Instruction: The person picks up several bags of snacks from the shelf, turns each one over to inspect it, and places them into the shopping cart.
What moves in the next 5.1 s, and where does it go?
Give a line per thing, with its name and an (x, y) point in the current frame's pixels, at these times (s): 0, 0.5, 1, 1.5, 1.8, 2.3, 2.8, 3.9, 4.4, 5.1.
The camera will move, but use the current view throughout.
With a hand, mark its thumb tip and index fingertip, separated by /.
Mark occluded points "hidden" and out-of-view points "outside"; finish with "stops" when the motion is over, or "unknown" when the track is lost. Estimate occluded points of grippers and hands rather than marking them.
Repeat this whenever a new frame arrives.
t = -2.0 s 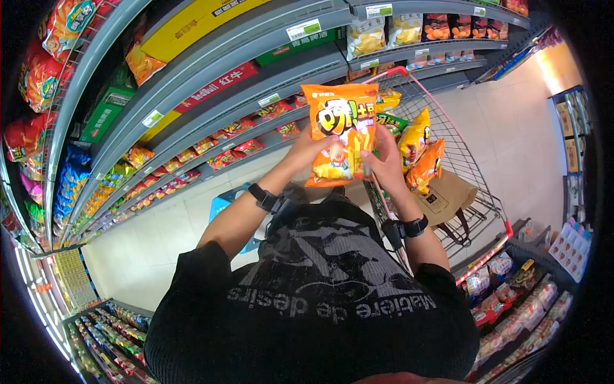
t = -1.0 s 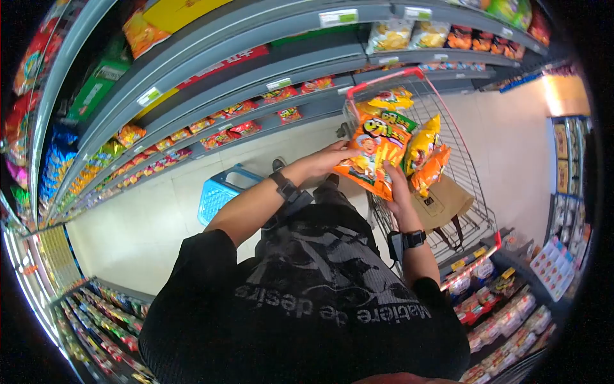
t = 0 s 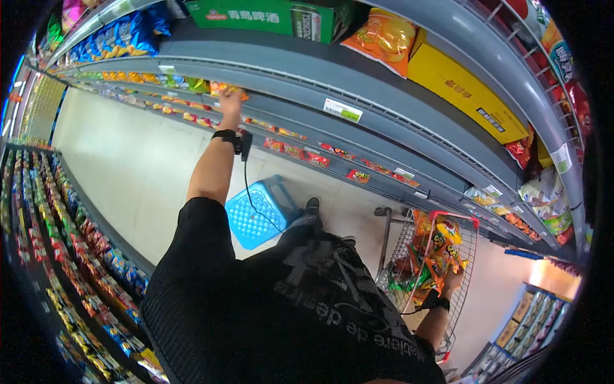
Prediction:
orange potato snack bag: (228, 91) (233, 95) (253, 102) (281, 113) (309, 146) (366, 189) (384, 217) (453, 275) (462, 264) (460, 246)
left hand: (242, 88)/(230, 86) (236, 78)/(227, 75) (229, 77)/(222, 74) (258, 92)/(261, 87) (286, 135)/(299, 129) (346, 172)/(357, 168) (377, 218)/(384, 194) (464, 271)/(468, 256) (473, 271)/(475, 260) (469, 250)/(463, 249)
right hand: (451, 263)/(459, 263) (433, 267)/(432, 268) (432, 254)/(431, 254) (411, 224)/(411, 220) (382, 210)/(382, 202) (379, 199)/(377, 190) (393, 230)/(410, 214) (460, 288)/(461, 280) (466, 292)/(473, 286) (460, 289)/(456, 284)

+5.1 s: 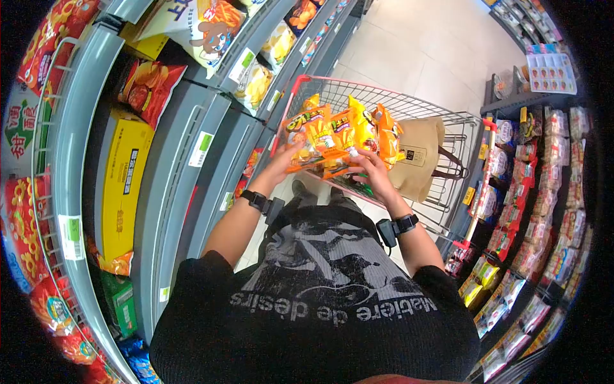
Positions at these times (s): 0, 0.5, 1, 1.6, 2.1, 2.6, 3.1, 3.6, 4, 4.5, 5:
yellow potato snack bag: (363, 126) (363, 126) (363, 126) (363, 126) (363, 126) (357, 113) (322, 158) (243, 335) (214, 337) (220, 356) (224, 353)
left hand: (302, 143)/(307, 142) (299, 146)/(288, 137) (324, 381)/(423, 187) outside outside (255, 332)/(264, 283) (251, 315)/(266, 283) (231, 300)/(252, 275) (207, 327)/(212, 307) (229, 340)/(210, 325) (233, 340)/(210, 325)
right hand: (360, 158)/(358, 151) (376, 157)/(376, 158) (374, 138)/(364, 144) (371, 134)/(366, 134) (371, 117)/(368, 115) (377, 109)/(373, 110) (376, 151)/(372, 149) (279, 312)/(270, 300) (257, 327)/(249, 320) (234, 343)/(214, 318) (240, 331)/(229, 319)

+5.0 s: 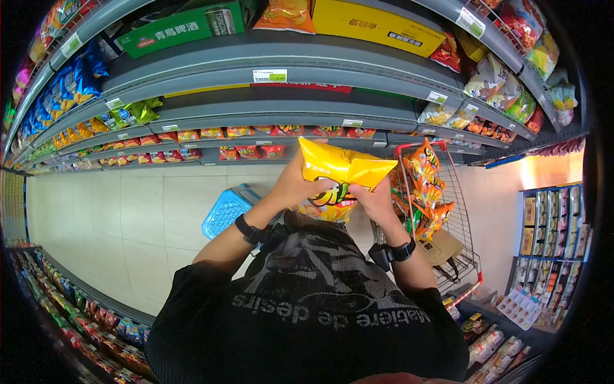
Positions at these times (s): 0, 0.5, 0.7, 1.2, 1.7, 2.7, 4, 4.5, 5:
yellow potato snack bag: (338, 179) (339, 178) (345, 172) (345, 171) (345, 146) (340, 169) (332, 173) stops
left hand: (333, 184)/(325, 146) (330, 161)/(324, 142) (336, 172)/(327, 141) (335, 168)/(327, 140) (341, 175)/(329, 136) (331, 170)/(326, 145) (327, 153)/(327, 151) stops
right hand: (349, 187)/(353, 167) (348, 187)/(353, 163) (359, 175)/(359, 160) (360, 172)/(361, 157) (358, 171)/(372, 142) (362, 169)/(364, 149) (350, 163)/(341, 163) stops

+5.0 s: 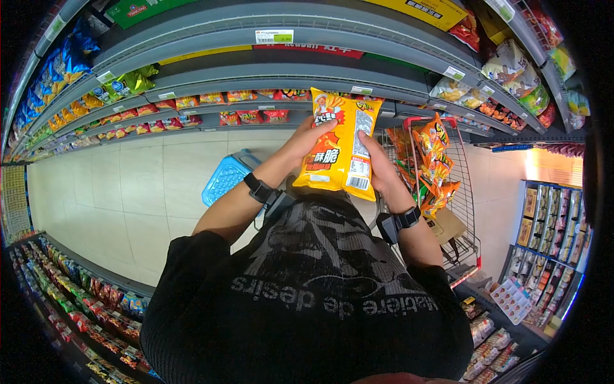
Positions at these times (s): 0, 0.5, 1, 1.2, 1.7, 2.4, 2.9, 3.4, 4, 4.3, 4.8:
yellow potato snack bag: (341, 144) (341, 146) (348, 144) (352, 136) (324, 140) (364, 149) (395, 148) (396, 146) (376, 149) (357, 144) (328, 128)
left hand: (335, 121)/(335, 120) (336, 122)/(337, 122) (332, 129)/(324, 116) (336, 147)/(328, 121) (316, 132)/(319, 123) (381, 136)/(374, 127) (425, 140)/(415, 131) (428, 138)/(417, 128) (404, 130)/(395, 127) (375, 118)/(368, 117) (325, 102)/(324, 100)
right hand: (360, 134)/(349, 133) (361, 136)/(350, 135) (360, 140)/(361, 132) (353, 146)/(366, 124) (360, 142)/(362, 124) (400, 147)/(397, 138) (437, 149)/(429, 141) (440, 146)/(430, 137) (416, 139)/(406, 137) (391, 129)/(384, 129) (349, 110)/(346, 110)

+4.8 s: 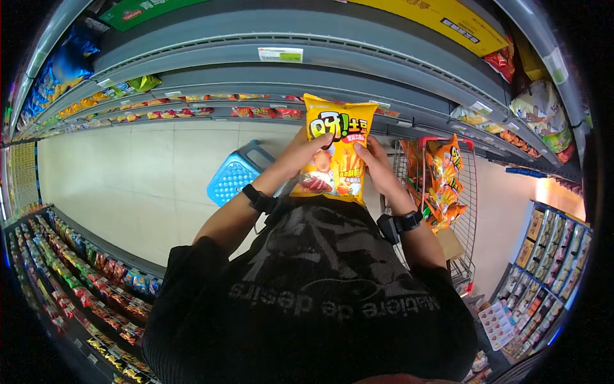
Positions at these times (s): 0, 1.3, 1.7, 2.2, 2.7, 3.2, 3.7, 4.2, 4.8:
orange potato snack bag: (443, 159) (443, 159) (443, 159) (443, 159) (443, 159) (441, 160) (436, 161) (437, 151) (290, 138)
yellow potato snack bag: (336, 149) (435, 124) (448, 107) (437, 103) stops
left hand: (331, 136)/(333, 128) (437, 134)/(441, 117) (452, 116)/(447, 106) (445, 96)/(436, 83) (451, 105)/(442, 94) (410, 157)/(409, 148) (385, 163)/(384, 153) (346, 145)/(346, 137) (266, 152)/(257, 126)
right hand: (357, 144)/(356, 139) (455, 143)/(461, 131) (470, 132)/(480, 121) (468, 144)/(474, 134) (458, 192)/(459, 189) (450, 171)/(448, 172) (444, 169)/(445, 173) (450, 162)/(451, 165) (300, 153)/(305, 128)

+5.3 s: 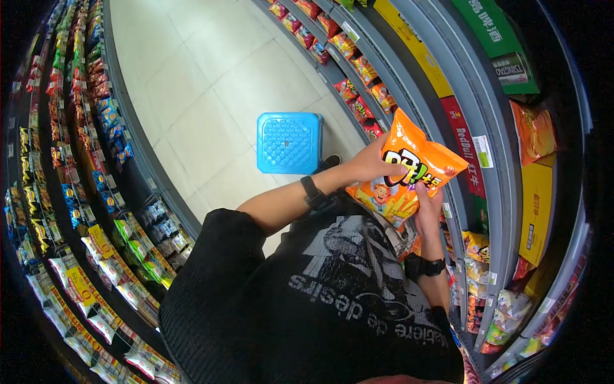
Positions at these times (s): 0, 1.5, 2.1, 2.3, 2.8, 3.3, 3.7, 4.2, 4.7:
orange potato snack bag: (406, 171) (428, 166) (419, 155) (422, 165) (421, 183) (439, 223) (426, 190) (396, 50) (379, 12)
left hand: (407, 172)/(408, 140) (419, 137)/(413, 120) (414, 152)/(414, 137) (418, 159)/(419, 143) (424, 166)/(421, 161) (433, 209)/(432, 184) (427, 189)/(429, 162) (399, 43)/(392, 28) outside
right hand: (418, 183)/(424, 170) (439, 169)/(439, 158) (438, 169)/(442, 154) (438, 170)/(434, 159) (438, 183)/(428, 174) (439, 220)/(442, 210) (425, 211)/(439, 190) (411, 73)/(416, 68) (388, 32)/(390, 29)

